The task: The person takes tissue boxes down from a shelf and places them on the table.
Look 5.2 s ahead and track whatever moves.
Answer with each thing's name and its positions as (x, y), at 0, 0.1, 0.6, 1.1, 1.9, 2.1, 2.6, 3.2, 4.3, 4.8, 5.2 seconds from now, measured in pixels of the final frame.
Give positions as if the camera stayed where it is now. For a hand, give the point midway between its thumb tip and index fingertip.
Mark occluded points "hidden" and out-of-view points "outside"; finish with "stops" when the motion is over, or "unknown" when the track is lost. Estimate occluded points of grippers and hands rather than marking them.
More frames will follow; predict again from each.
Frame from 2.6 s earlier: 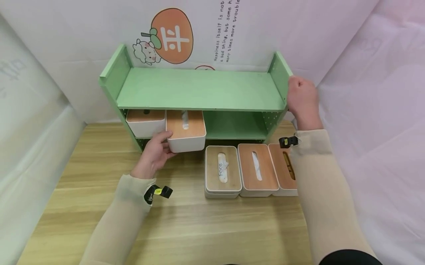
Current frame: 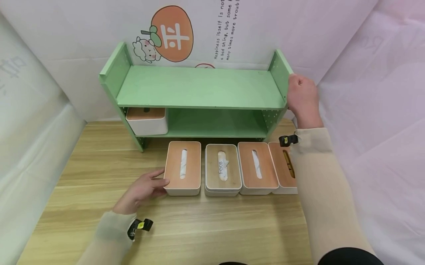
white tissue box with wooden lid and dark slot: (147, 120) (147, 120) (147, 120) (148, 120) (147, 124) (147, 124) (148, 125) (148, 129) (138, 154) (137, 167) (136, 169)
left hand: (172, 175) (174, 175) (176, 171) (161, 127) (165, 137) (163, 137) (130, 123) (134, 128) (126, 153) (122, 168) (123, 169)

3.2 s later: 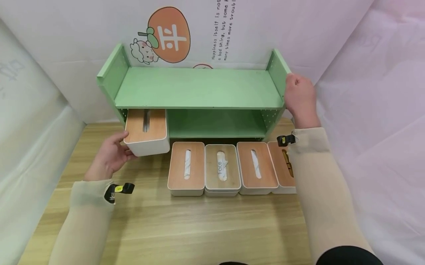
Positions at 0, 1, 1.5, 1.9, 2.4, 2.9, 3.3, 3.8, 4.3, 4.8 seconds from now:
white tissue box with wooden lid and dark slot: (147, 130) (137, 155) (136, 168) (135, 170) (140, 169) (149, 170) stops
left hand: (132, 129) (125, 155) (121, 169) (122, 171) (127, 171) (137, 173) (140, 173) (140, 173) (140, 173) (136, 169)

